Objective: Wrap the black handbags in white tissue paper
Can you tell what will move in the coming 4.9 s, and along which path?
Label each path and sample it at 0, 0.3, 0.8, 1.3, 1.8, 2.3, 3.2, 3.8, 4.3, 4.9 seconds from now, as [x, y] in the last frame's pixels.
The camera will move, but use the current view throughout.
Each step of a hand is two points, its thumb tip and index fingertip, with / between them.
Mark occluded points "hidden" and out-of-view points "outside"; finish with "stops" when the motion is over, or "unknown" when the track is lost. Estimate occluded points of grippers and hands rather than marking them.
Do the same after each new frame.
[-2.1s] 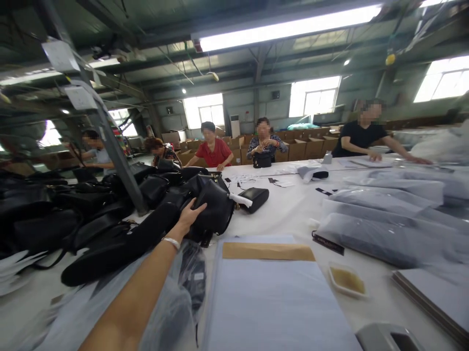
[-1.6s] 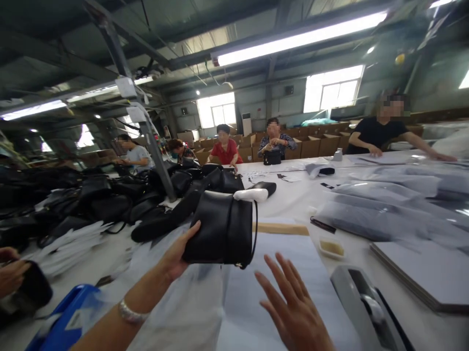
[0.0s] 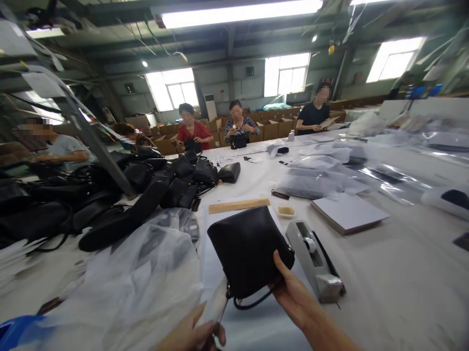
white tissue paper sheet: [253, 307] [253, 307] [253, 307] [253, 307] [253, 307] [253, 307] [247, 224] [244, 219] [243, 218] [237, 218]
left hand: [212, 313]/[226, 304] [200, 279]/[204, 261] [241, 273]/[241, 250] [249, 276]/[252, 254] [245, 275]/[252, 254] [239, 275]/[250, 252] [251, 280]/[250, 256] [248, 279]/[251, 255] [246, 268]/[251, 255] [238, 265]/[242, 243]
right hand: [275, 251]/[270, 249] [269, 256]/[265, 252] [263, 264]/[261, 263] [334, 286]/[328, 268] [294, 210]/[292, 208] [282, 211]/[282, 211] [246, 209]/[244, 205] [247, 206]/[246, 207] [244, 206]/[243, 208] [251, 218]/[246, 217]

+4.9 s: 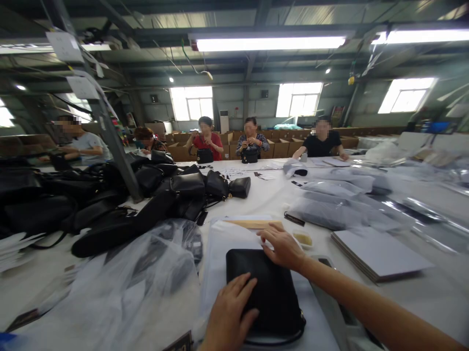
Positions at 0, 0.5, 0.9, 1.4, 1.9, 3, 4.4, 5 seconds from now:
black leather handbag: [262, 292] [262, 292] [262, 292] [262, 292] [264, 317] [265, 309] stops
white tissue paper sheet: [245, 240] [261, 261] [262, 266] [260, 266] [265, 279] [265, 319] [272, 340] [268, 317]
left hand: [249, 306]/[255, 277] [247, 267]/[253, 264] [245, 278]/[253, 275] [248, 280]/[253, 277] [249, 304]/[256, 297] outside/[271, 320] unknown
right hand: [266, 246]/[261, 243] [279, 271]/[266, 258] [288, 278]/[274, 271] [301, 317]/[301, 298] [296, 319]/[288, 302] outside [292, 336]/[287, 328] [287, 313]/[285, 315]

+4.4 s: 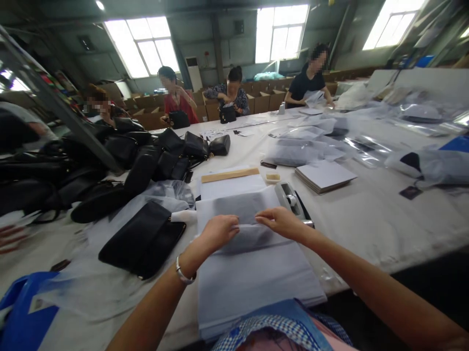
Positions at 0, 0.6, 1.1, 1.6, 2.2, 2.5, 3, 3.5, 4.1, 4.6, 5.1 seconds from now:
right hand: [256, 221]/[254, 221] [256, 215]/[255, 217] [255, 208]/[257, 207] [281, 196]/[278, 191] [301, 209]/[298, 211] [313, 217]/[310, 216] [311, 230]/[308, 236] [280, 206]/[269, 206] [257, 195]/[249, 179] [302, 213]/[300, 217] [311, 221]/[307, 221]

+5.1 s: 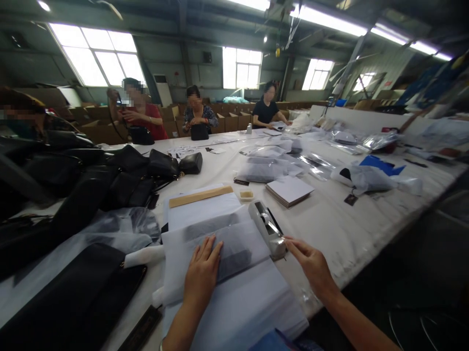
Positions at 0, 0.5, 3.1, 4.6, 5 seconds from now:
black leather handbag: [218, 248] [218, 248] [230, 230] hidden hidden
white tissue paper sheet: [218, 250] [218, 250] [230, 230] hidden hidden
left hand: [216, 255]/[222, 241] [216, 255]/[222, 241] [199, 219]/[203, 214] unknown
right hand: [286, 242]/[282, 241] [292, 248]/[288, 251] unknown

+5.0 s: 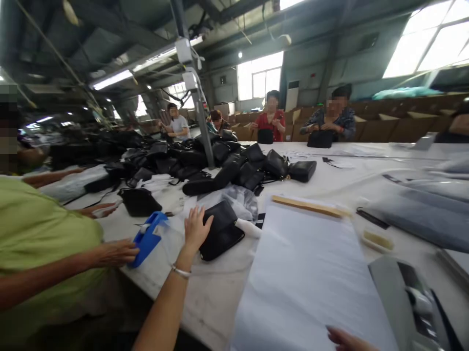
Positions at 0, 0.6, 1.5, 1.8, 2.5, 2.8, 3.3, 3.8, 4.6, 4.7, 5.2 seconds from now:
black leather handbag: [218, 230] [220, 237] [247, 247] [294, 271] [312, 260] [313, 262] [311, 262] [313, 266] stops
white tissue paper sheet: [304, 278] [304, 278] [304, 278] [304, 278] [304, 278] [304, 278] [304, 278] [304, 278] [304, 278] [304, 278] [314, 219]
left hand: [212, 216]/[205, 207] [209, 220]/[210, 224] [197, 223]/[202, 214] unknown

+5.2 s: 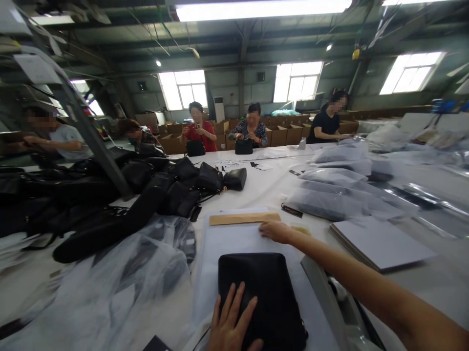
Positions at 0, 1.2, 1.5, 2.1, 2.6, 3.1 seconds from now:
white tissue paper sheet: [249, 242] [256, 248] [259, 266] [258, 271] [255, 309] [258, 339]
left hand: [252, 333]/[255, 298] [240, 256]/[246, 228] [241, 283]/[250, 278] [261, 314]/[263, 288] [260, 346]/[262, 307] [262, 344]/[260, 303]
right hand: [263, 234]/[259, 231] [281, 283]/[266, 281] [283, 292]/[266, 271] [284, 314]/[263, 299] outside outside

